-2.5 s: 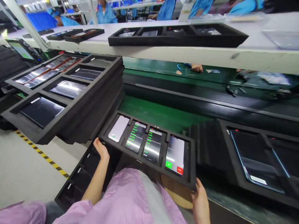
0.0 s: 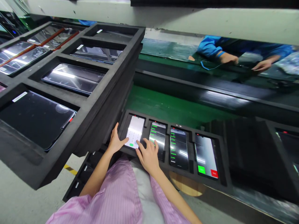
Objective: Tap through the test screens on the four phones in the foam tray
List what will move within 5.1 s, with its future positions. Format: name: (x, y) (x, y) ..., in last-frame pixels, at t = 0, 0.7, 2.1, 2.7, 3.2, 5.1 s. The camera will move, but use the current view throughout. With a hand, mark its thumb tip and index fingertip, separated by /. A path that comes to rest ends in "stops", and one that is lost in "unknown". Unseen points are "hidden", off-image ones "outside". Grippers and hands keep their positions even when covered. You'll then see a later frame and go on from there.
left hand: (127, 138)/(118, 123) (128, 136)/(119, 121) (125, 135)/(126, 128) (126, 135)/(128, 130) (125, 131)/(125, 122) (130, 129)/(131, 120)
right hand: (138, 148)/(137, 142) (137, 146)/(136, 141) (190, 164)/(185, 156) (190, 162)/(185, 156) (183, 159)/(178, 154) unknown

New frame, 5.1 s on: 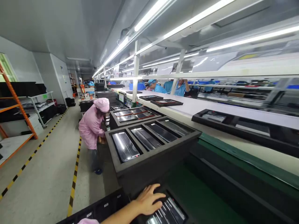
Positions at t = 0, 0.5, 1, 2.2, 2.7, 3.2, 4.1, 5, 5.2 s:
left hand: (161, 206)/(166, 197) (160, 205)/(164, 197) (158, 201)/(163, 201) (157, 205)/(163, 202) (157, 201)/(162, 200) (158, 200)/(160, 195) (159, 200)/(165, 195) (157, 196)/(161, 184) (160, 197)/(162, 182)

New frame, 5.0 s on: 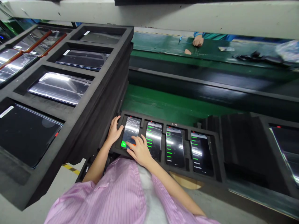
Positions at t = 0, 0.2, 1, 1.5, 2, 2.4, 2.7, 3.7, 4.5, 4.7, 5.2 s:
left hand: (121, 126)/(120, 116) (123, 125)/(120, 114) (124, 125)/(120, 114) (124, 126)/(121, 114) (125, 129)/(122, 115) (123, 128)/(121, 116) (122, 129)/(121, 116) (121, 136)/(120, 121) (123, 141)/(120, 124) (123, 140)/(120, 124) (121, 136)/(119, 124)
right hand: (127, 149)/(126, 143) (133, 144)/(131, 139) (129, 147)/(128, 142) (125, 150)/(125, 142) (130, 147)/(129, 142) (126, 152)/(125, 144) (124, 155)/(123, 144) (134, 146)/(133, 141) (134, 149)/(132, 144) (133, 149)/(132, 144) (154, 158)/(149, 152)

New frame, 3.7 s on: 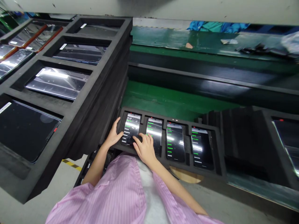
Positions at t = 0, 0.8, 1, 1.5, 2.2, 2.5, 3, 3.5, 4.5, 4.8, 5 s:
left hand: (122, 132)/(120, 118) (123, 137)/(120, 121) (124, 137)/(120, 121) (121, 133)/(119, 120) (119, 129)/(119, 123) (118, 129)/(119, 124) (119, 129)/(121, 127) stops
right hand: (134, 143)/(133, 137) (134, 145)/(133, 140) (134, 145)/(132, 140) (155, 153)/(150, 148) (219, 162)/(204, 157) (220, 162)/(204, 156) (216, 159)/(204, 152) (218, 163)/(201, 154) (219, 165)/(200, 159) (217, 164)/(198, 159) (214, 163)/(197, 160)

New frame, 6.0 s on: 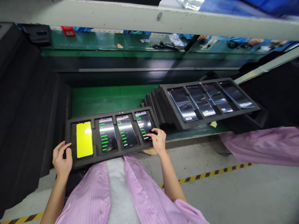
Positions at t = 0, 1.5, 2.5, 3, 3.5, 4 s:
right hand: (153, 135)/(146, 136) (151, 131)/(147, 126) (147, 139)/(143, 134) (151, 145)/(146, 141) (161, 141)/(156, 137) (158, 136)/(155, 134)

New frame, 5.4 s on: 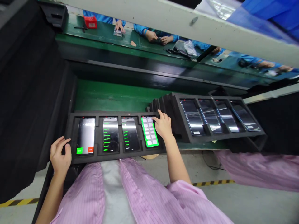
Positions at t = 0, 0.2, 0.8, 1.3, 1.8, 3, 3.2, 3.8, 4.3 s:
right hand: (157, 122)/(152, 120) (156, 121)/(150, 118) (148, 125)/(142, 120) (150, 129)/(144, 123) (152, 133)/(147, 126) (152, 144)/(147, 135) (159, 144)/(157, 135) (161, 148)/(158, 139) (154, 128)/(149, 121)

